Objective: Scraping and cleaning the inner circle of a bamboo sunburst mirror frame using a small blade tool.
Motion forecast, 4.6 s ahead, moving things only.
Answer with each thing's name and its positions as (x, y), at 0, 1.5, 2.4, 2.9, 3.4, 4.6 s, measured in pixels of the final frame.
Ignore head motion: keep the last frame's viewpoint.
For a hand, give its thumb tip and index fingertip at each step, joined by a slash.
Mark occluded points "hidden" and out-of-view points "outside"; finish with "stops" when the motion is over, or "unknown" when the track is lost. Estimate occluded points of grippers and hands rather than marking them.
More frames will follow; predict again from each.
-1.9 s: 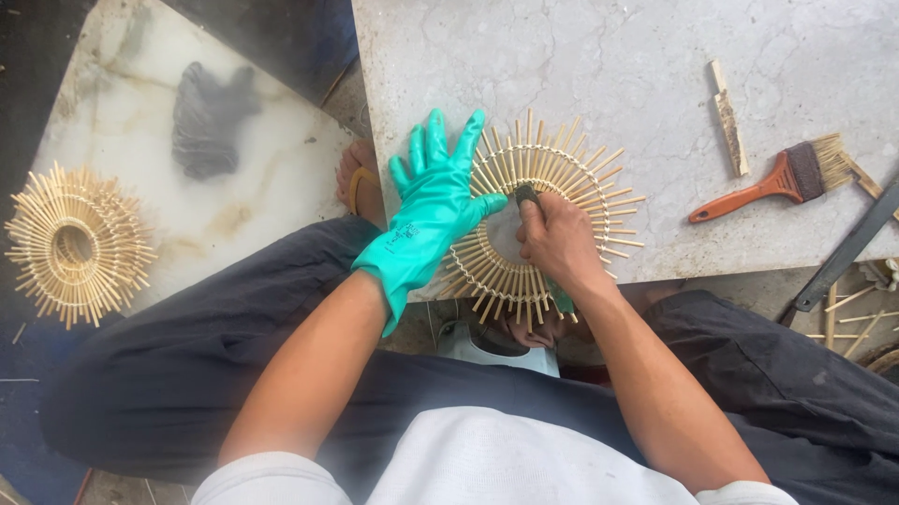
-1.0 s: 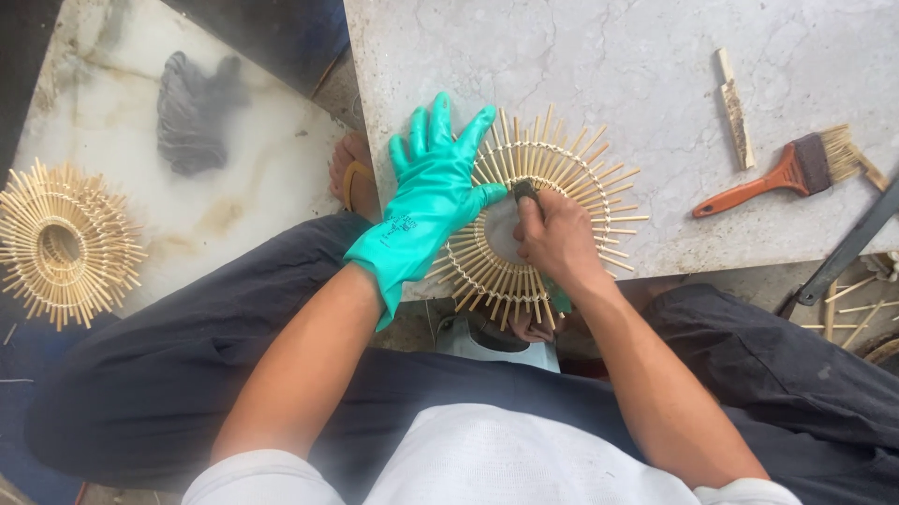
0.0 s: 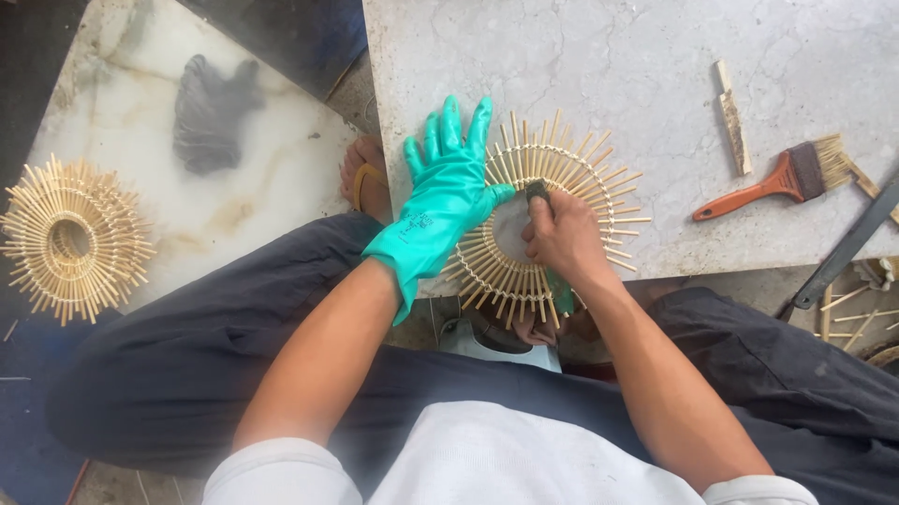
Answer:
left hand: (509, 199)/(480, 104) (505, 202)/(501, 120) (503, 208)/(488, 117) (504, 204)/(494, 111) (505, 205)/(512, 127) (500, 207)/(488, 122)

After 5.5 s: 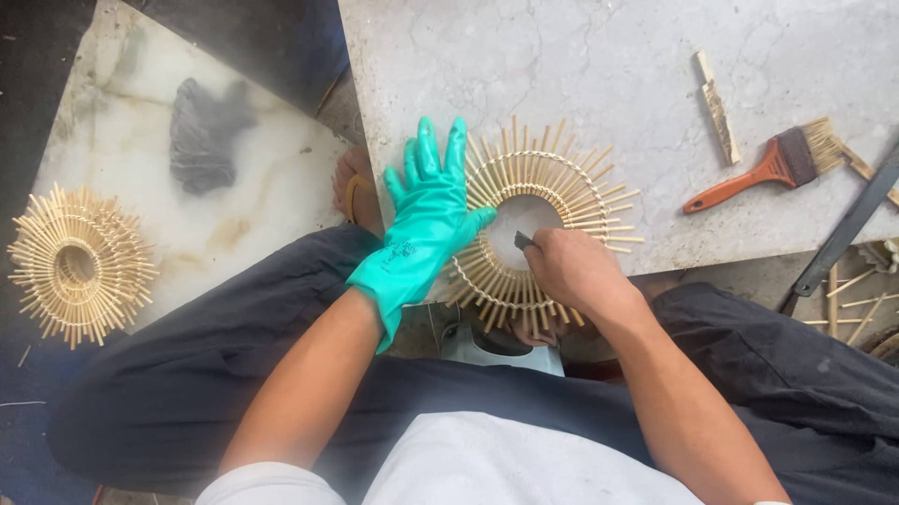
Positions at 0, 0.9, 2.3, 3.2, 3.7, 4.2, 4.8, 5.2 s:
small blade tool with green handle: (545, 262) (542, 250) (549, 247) (541, 243) (541, 249) (550, 241) (540, 240) (542, 239)
left hand: (492, 215)/(454, 118) (492, 216)/(456, 124) (496, 218)/(473, 123) (494, 216)/(479, 126) (496, 220)/(465, 123) (497, 222)/(456, 120) (496, 218)/(471, 132) (497, 216)/(472, 129)
right hand: (530, 251)/(543, 255) (520, 210)/(525, 230) (532, 214)/(533, 227) (525, 206)/(531, 222) (525, 212)/(530, 225) (536, 218)/(538, 215) (521, 205)/(524, 222) (525, 203)/(527, 218)

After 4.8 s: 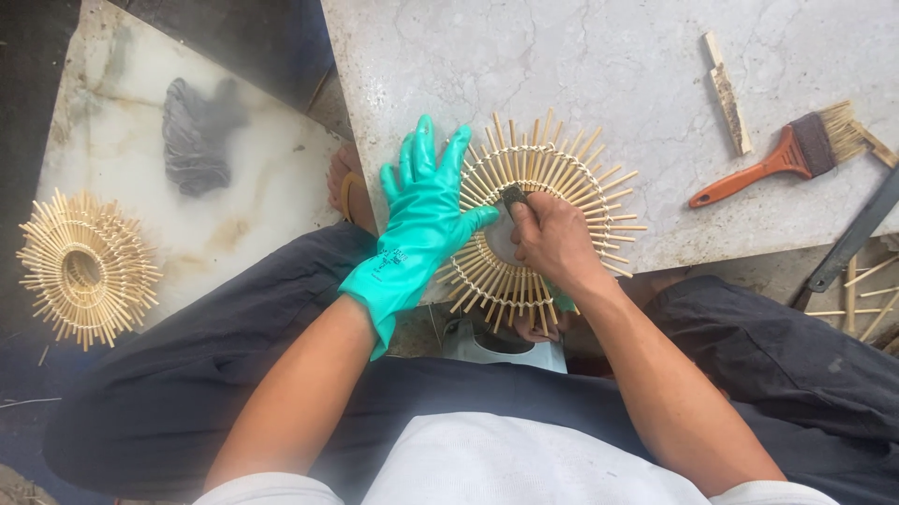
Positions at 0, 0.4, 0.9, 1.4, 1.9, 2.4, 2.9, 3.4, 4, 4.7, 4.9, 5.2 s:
left hand: (491, 219)/(460, 131) (491, 218)/(461, 128) (491, 219)/(451, 123) (494, 221)/(441, 123) (493, 219)/(456, 124) (493, 220)/(457, 126) (491, 219)/(454, 126) (490, 228)/(439, 137) (498, 213)/(478, 118) (497, 213)/(488, 116) (497, 213)/(497, 120) (499, 213)/(503, 125)

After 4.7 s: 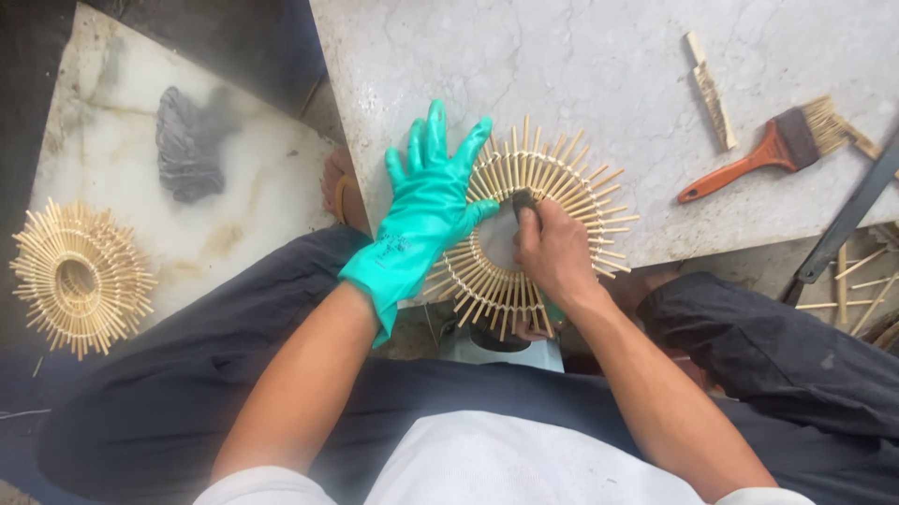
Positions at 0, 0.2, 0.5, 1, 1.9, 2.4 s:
bamboo sunburst mirror frame: (513, 233) (511, 233) (509, 233) (542, 226) (559, 219) (543, 210)
left hand: (491, 215)/(482, 120) (492, 216)/(491, 124) (493, 216)/(497, 129) (462, 191)/(427, 138) (493, 248)/(489, 179) (475, 235)/(462, 159)
right hand: (523, 210)/(525, 222) (518, 209)/(524, 226) (516, 210)/(522, 226) (527, 207)/(530, 199) (635, 265)/(603, 207) (597, 240)/(582, 224)

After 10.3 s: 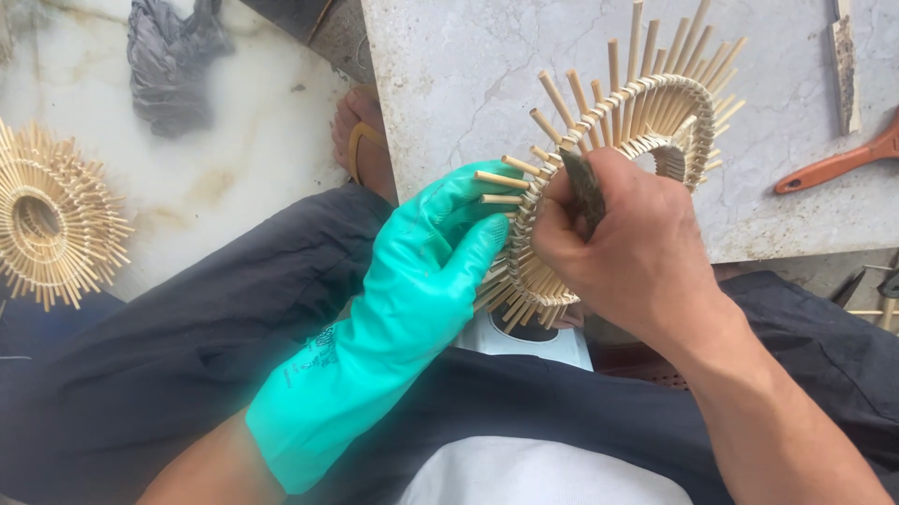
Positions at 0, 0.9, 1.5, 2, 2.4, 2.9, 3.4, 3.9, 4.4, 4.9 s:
bamboo sunburst mirror frame: hidden hidden hidden (608, 189) (607, 188) (588, 180) (593, 176) (599, 185) stops
small blade tool with green handle: (590, 203) (584, 223) (576, 221) (585, 223) (581, 219) (793, 231) (595, 255) (587, 263) (578, 261) (579, 262)
right hand: (549, 203)/(566, 197) (528, 207)/(545, 174) (549, 190)/(552, 190) (554, 193)/(559, 193) (544, 180)/(558, 192) (728, 177)/(761, 164) (569, 251)/(579, 220) (568, 263)/(575, 245) stops

